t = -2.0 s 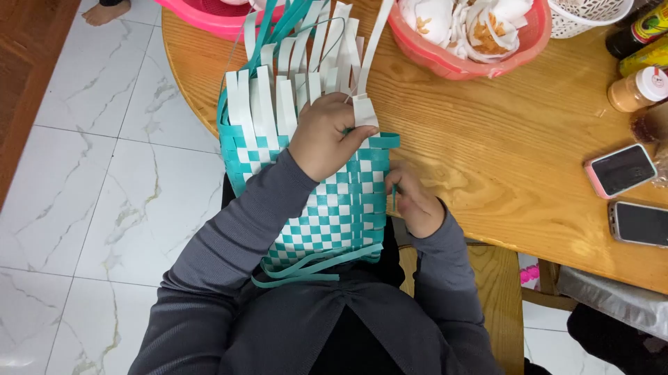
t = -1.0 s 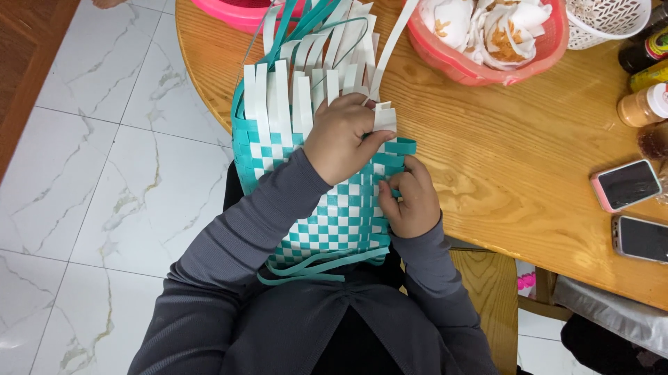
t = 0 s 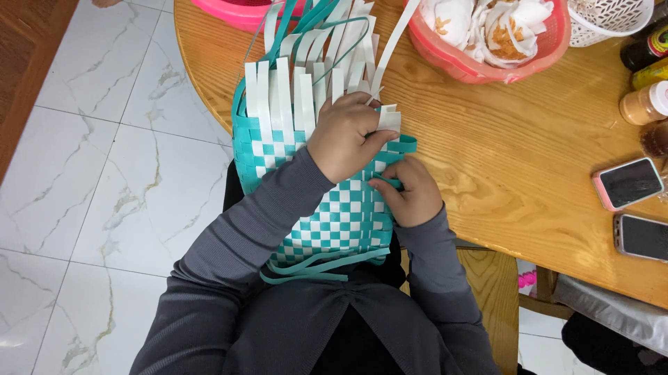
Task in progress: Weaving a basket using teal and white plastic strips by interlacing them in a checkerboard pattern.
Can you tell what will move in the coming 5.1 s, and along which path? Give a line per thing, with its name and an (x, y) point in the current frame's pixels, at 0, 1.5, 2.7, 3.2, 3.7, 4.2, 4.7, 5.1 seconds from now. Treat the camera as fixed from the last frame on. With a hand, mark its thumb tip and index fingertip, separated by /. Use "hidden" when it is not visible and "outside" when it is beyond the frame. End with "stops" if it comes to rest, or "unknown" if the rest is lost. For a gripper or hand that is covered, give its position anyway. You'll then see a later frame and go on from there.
left hand: (392, 129)/(377, 136) (395, 133)/(381, 138) (392, 129)/(383, 133) (397, 131)/(384, 132) (413, 136)/(400, 138) (417, 138)/(404, 139) (416, 134)/(390, 146) (420, 140)/(397, 149)
right hand: (374, 175)/(384, 179) (377, 174)/(384, 146) (396, 169)/(391, 170) (364, 164)/(430, 116) (368, 169)/(440, 125) (373, 166)/(429, 137) (393, 177)/(417, 141) (374, 177)/(413, 149)

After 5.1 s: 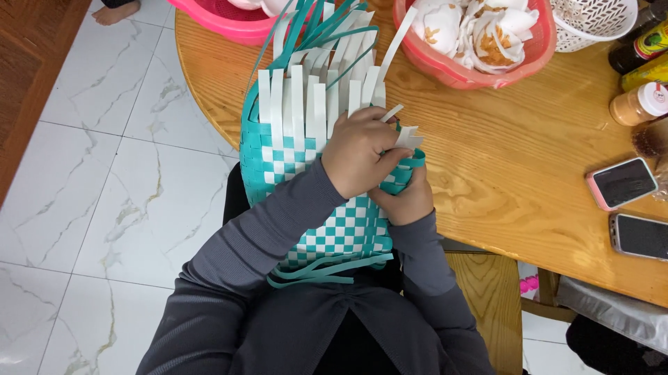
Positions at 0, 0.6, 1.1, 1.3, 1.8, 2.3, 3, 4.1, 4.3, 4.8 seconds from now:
teal and white woven basket: (324, 193) (317, 189) (321, 191) (320, 194) (322, 195) (326, 194) (340, 193) (333, 203) stops
left hand: (409, 146)/(388, 155) (387, 118)/(382, 120) (397, 124)/(389, 132) (400, 124)/(388, 137) (408, 128)/(384, 140) (406, 117)/(381, 135) (346, 112)/(328, 58) (308, 148)/(299, 126) (318, 133)/(318, 114) (349, 138)/(341, 126)
right hand: (368, 183)/(405, 155) (447, 206)/(463, 182) (407, 146)/(405, 135) (409, 141)/(392, 136) (400, 145)/(405, 137) (421, 139)/(408, 140) (418, 139)/(418, 134) (418, 173)/(409, 177) (415, 174)/(410, 174) (420, 173)/(414, 174)

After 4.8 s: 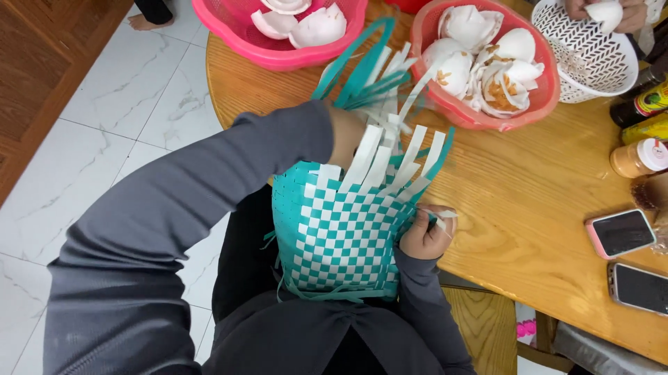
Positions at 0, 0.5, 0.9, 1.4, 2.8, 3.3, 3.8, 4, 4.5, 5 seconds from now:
teal and white woven basket: (341, 224) (348, 226) (376, 225) (382, 230) (432, 292) (460, 319) (451, 299) (457, 304) (481, 304) (440, 264)
left hand: (363, 164)/(356, 152) (340, 166)/(343, 153) (341, 186)/(342, 146) (362, 187)/(352, 166) (349, 290)/(411, 227) (460, 353)/(492, 253) (559, 276)/(584, 264) (569, 291)/(595, 277) (564, 313)/(558, 283) (542, 277)/(500, 207)
right hand: (429, 204)/(422, 205) (429, 205)/(427, 216) (455, 204)/(461, 210) (456, 220)/(524, 229) (385, 348)/(396, 322) unknown

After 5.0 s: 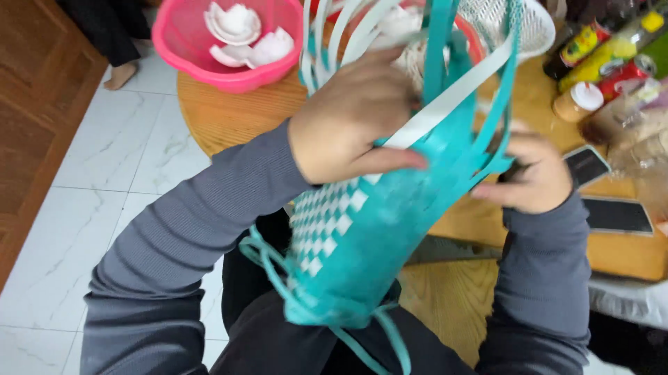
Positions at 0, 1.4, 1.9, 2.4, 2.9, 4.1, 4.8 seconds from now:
teal and white woven basket: (381, 203) (349, 212) (338, 227) (339, 230) (338, 231) (339, 234) (340, 224)
left hand: (423, 170)/(397, 135) (334, 143)/(308, 126) (329, 180)/(292, 136) (338, 155)/(347, 139) (331, 162)/(324, 154) (328, 168)/(325, 164) (280, 142)/(287, 141)
right hand: (471, 191)/(467, 157) (391, 153)/(399, 142) (367, 163)/(380, 167) (368, 168)/(376, 167) (376, 176)/(392, 181) (382, 177)/(375, 172) (396, 180)/(387, 170)

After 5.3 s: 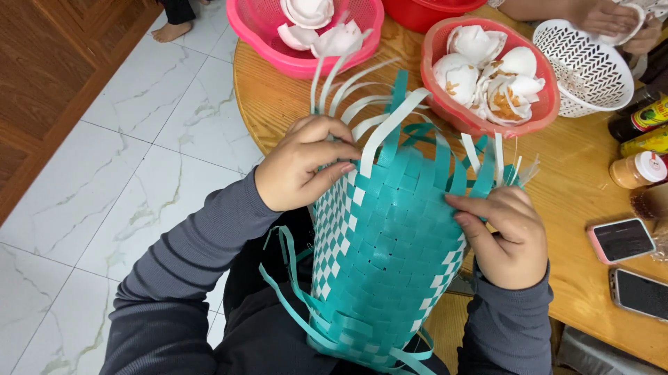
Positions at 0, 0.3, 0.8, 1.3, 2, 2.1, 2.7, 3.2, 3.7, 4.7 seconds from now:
left hand: (351, 164)/(361, 158) (364, 165)/(369, 151) (370, 168)/(366, 167) (360, 168)/(354, 167) (400, 232)/(393, 226) (397, 232)/(391, 231) (389, 230)/(382, 206) (390, 215)/(383, 213) (408, 216)/(400, 200) (372, 186)/(378, 176)
right hand: (459, 212)/(452, 199) (456, 211)/(457, 184) (448, 215)/(442, 199) (432, 219)/(432, 207) (426, 218)/(427, 208) (425, 220)/(426, 209) (433, 220)/(435, 208) (427, 223)/(427, 212) (429, 219)/(430, 206) (437, 218)/(435, 200)

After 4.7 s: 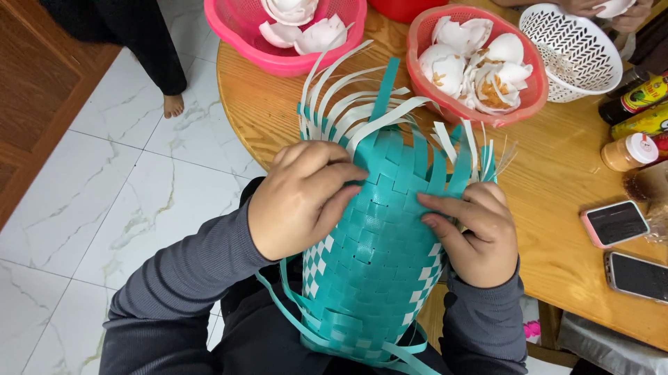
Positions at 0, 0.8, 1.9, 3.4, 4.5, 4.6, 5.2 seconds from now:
teal and white woven basket: (372, 242) (373, 241) (374, 242) (376, 247) (398, 237) (402, 233) (372, 213)
left hand: (358, 185)/(364, 174) (335, 147)/(339, 135) (364, 172)/(348, 168) (362, 167)/(358, 168) (356, 179)/(364, 165) (347, 169)/(352, 148) (342, 176)/(312, 131)
right hand: (426, 213)/(424, 196) (422, 216)/(430, 186) (452, 203)/(439, 187) (459, 202)/(457, 189) (460, 196)/(476, 172) (485, 204)/(505, 179) (414, 188)/(460, 152)

